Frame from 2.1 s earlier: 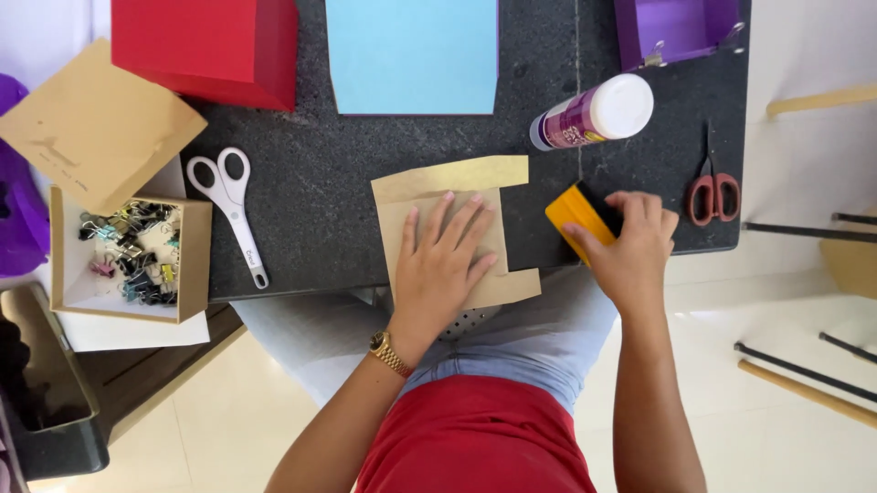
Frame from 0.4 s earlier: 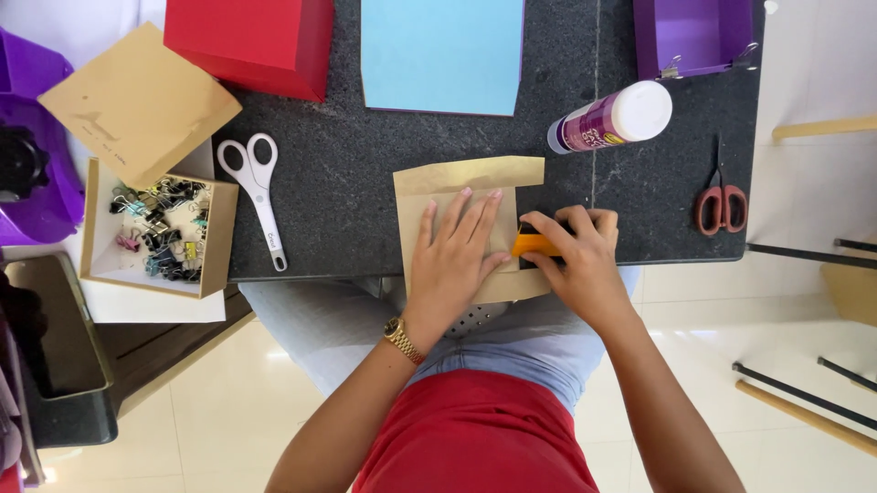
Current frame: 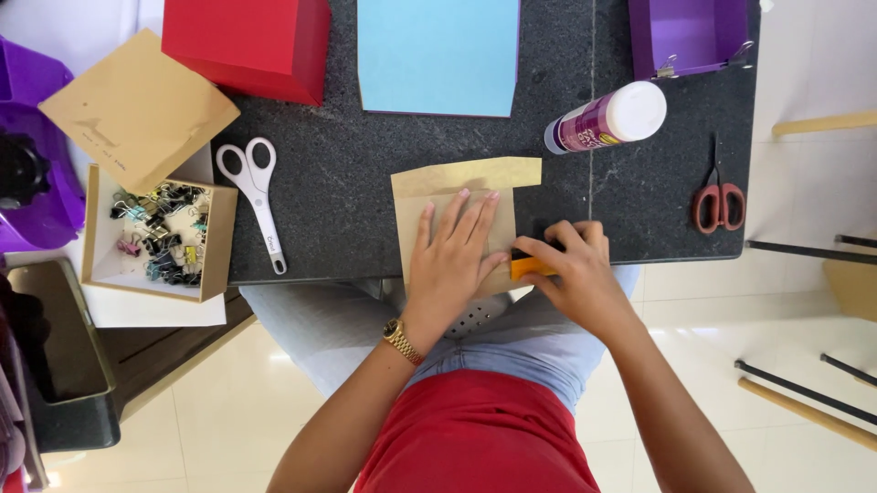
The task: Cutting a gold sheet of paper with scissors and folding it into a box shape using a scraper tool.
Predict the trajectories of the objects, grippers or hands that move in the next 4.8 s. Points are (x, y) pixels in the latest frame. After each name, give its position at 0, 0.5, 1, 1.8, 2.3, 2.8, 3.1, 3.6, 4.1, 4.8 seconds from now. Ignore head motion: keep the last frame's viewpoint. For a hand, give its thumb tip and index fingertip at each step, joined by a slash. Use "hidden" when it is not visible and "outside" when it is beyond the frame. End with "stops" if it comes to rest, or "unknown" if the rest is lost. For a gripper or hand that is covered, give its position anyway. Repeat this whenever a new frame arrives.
gold paper box template: (458, 231) (452, 216) (451, 218) (470, 262) (502, 261) (481, 255) (474, 251) (458, 254) (453, 237) (452, 232)
yellow scraper with black edge: (540, 264) (551, 233) (543, 223) (589, 219) stops
left hand: (508, 256)/(496, 197) (502, 235)/(492, 177) (502, 235)/(491, 178) (487, 262)/(486, 218) (466, 258)/(446, 259) (433, 275)/(426, 224) (503, 287)/(510, 234) (501, 291)/(501, 229) (493, 284)/(499, 211) (486, 258)/(486, 209)
right hand: (528, 277)/(520, 242) (523, 248)/(535, 201) (516, 237)/(527, 192) (584, 264)/(594, 252) (497, 321)/(503, 309) (534, 272)/(542, 264) (525, 272)/(533, 264) (505, 291)/(514, 237) (505, 273)/(503, 225) (486, 267)/(492, 211)

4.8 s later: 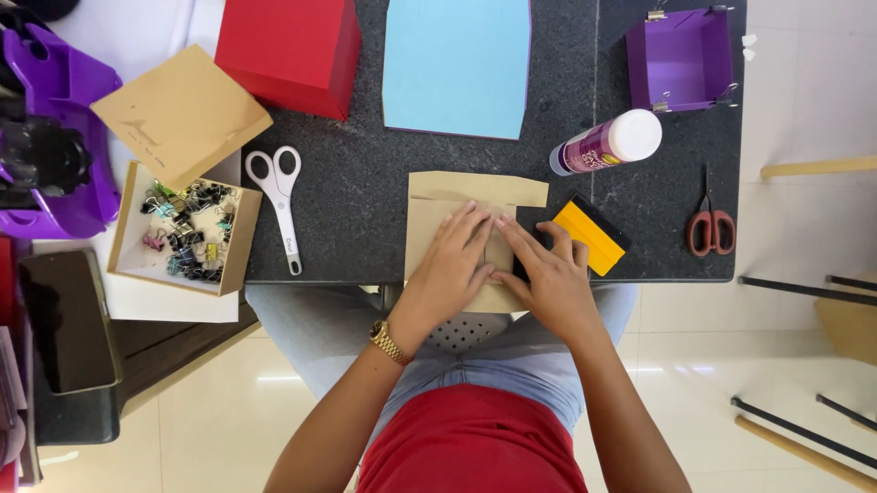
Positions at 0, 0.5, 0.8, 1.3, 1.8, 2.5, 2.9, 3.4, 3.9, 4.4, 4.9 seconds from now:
yellow scraper with black edge: (591, 236) (591, 236) (591, 236) (591, 236) (587, 231) (541, 250) (534, 232) (532, 252) (535, 253) (535, 257) (531, 208)
left hand: (493, 267)/(494, 221) (491, 273)/(491, 221) (491, 274)/(492, 219) (492, 270)/(495, 219) (501, 273)/(507, 224) (513, 277)/(514, 231) (506, 262)/(508, 214) (501, 266)/(507, 212) (494, 270)/(506, 212) (493, 270)/(505, 211) (491, 270)/(494, 202)
right hand: (493, 276)/(501, 223) (508, 264)/(507, 224) (504, 263)/(506, 225) (503, 261)/(504, 223) (535, 254)/(547, 214) (519, 261)/(543, 215) (513, 239)/(531, 200) (510, 259)/(520, 217) (514, 266)/(518, 225) (515, 269)/(518, 228) (509, 215)/(529, 178)

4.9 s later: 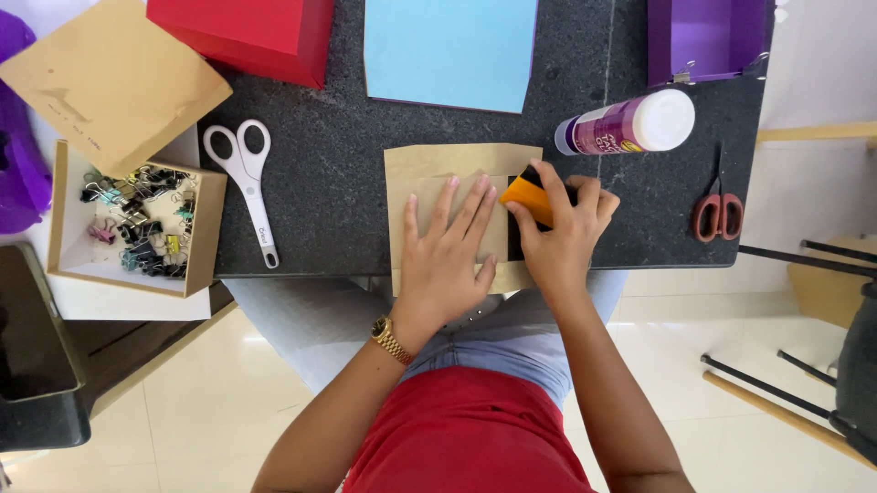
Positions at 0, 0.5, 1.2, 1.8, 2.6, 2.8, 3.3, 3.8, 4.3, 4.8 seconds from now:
gold paper box template: (448, 219) (447, 220) (449, 223) (455, 235) (480, 267) (493, 291) (480, 278) (494, 292) (500, 298) (526, 363)
yellow scraper with black edge: (536, 197) (534, 172) (536, 192) (607, 216) (616, 225) stops
left hand: (490, 263)/(495, 190) (489, 263)/(494, 190) (490, 267)/(497, 193) (500, 274)/(489, 194) (453, 296)/(438, 248) (464, 327)/(463, 283) (408, 308)/(403, 263) (437, 323)/(425, 292) (451, 346)/(419, 285) (490, 375)/(525, 364)
right hand: (511, 202)/(535, 163) (505, 179)/(538, 138) (513, 206)/(543, 163) (587, 224)/(626, 194) (495, 255)/(539, 223) (505, 268)/(548, 239) (547, 267)/(563, 239) (542, 283)/(549, 277) (556, 284)/(564, 270) (563, 335)/(579, 336)

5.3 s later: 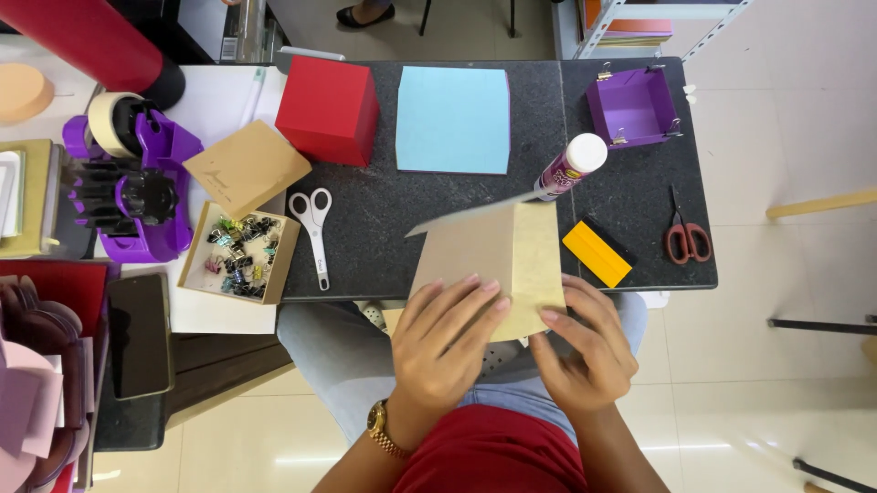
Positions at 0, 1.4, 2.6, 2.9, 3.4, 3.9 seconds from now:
gold paper box template: (480, 267) (454, 241) (464, 239) stops
left hand: (486, 319)/(509, 306) (499, 278)/(499, 243) (497, 272)/(500, 259) stops
right hand: (534, 321)/(549, 315) (521, 263)/(526, 256) (503, 294)/(503, 271) (508, 287)/(503, 269) stops

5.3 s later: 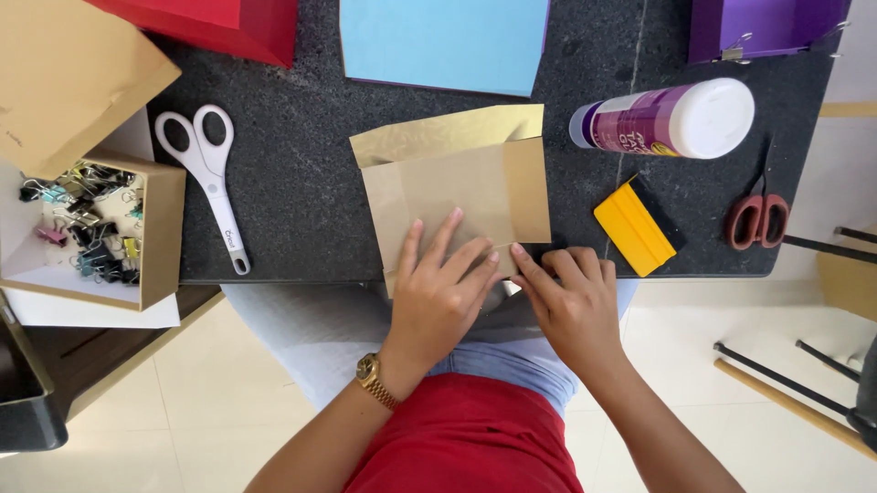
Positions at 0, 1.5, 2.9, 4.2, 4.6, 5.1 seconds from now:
gold paper box template: (452, 205) (435, 240) (435, 209) stops
left hand: (503, 271)/(499, 255) (436, 299)/(479, 267) (460, 280)/(484, 268) (462, 282)/(488, 270) (464, 280)/(487, 269) (490, 263)/(479, 243)
right hand: (515, 274)/(515, 253) (463, 326)/(466, 310) (494, 245)/(505, 249) (496, 264)/(509, 263) (493, 295)/(490, 278) (496, 299)/(492, 275)

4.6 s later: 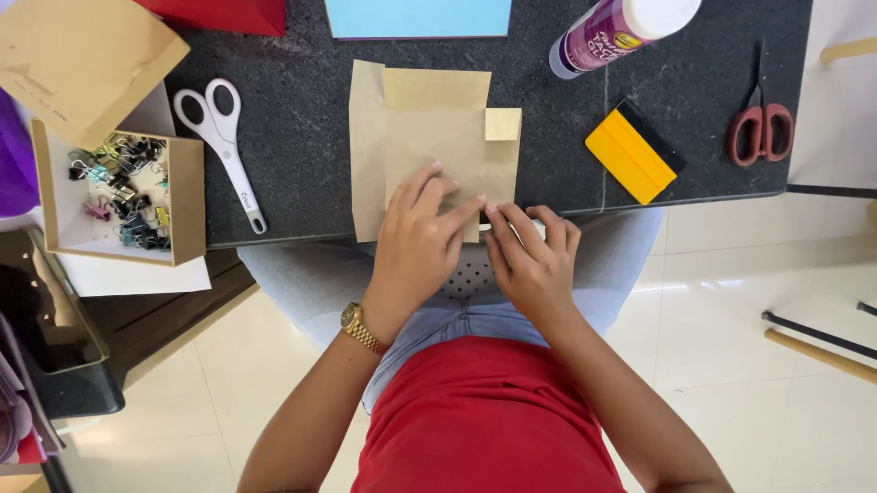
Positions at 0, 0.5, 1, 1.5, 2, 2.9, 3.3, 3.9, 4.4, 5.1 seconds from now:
gold paper box template: (433, 153) (433, 153) (431, 155) (428, 172) (419, 180) (415, 177) (412, 185) (415, 187) (419, 184) (421, 182)
yellow scraper with black edge: (634, 152) (634, 152) (634, 152) (634, 152) (617, 150) (572, 158) (523, 189) (577, 161) (611, 174) (611, 174)
left hand: (461, 214)/(482, 201) (485, 194)/(472, 176) (488, 200)/(485, 188) (475, 233)/(482, 225) (477, 219)/(492, 191) (477, 221)/(488, 193) (470, 227)/(482, 199) (469, 232)/(482, 209) (451, 246)/(459, 227) (439, 263)/(443, 245)
right hand: (492, 227)/(487, 209) (497, 235)/(489, 207) (506, 233)/(490, 212) (495, 226)/(489, 225) (586, 164)/(642, 124) (549, 161)/(590, 111) (499, 194)/(531, 142) (549, 165)/(597, 119) (492, 222)/(489, 203) (589, 193)/(588, 186)

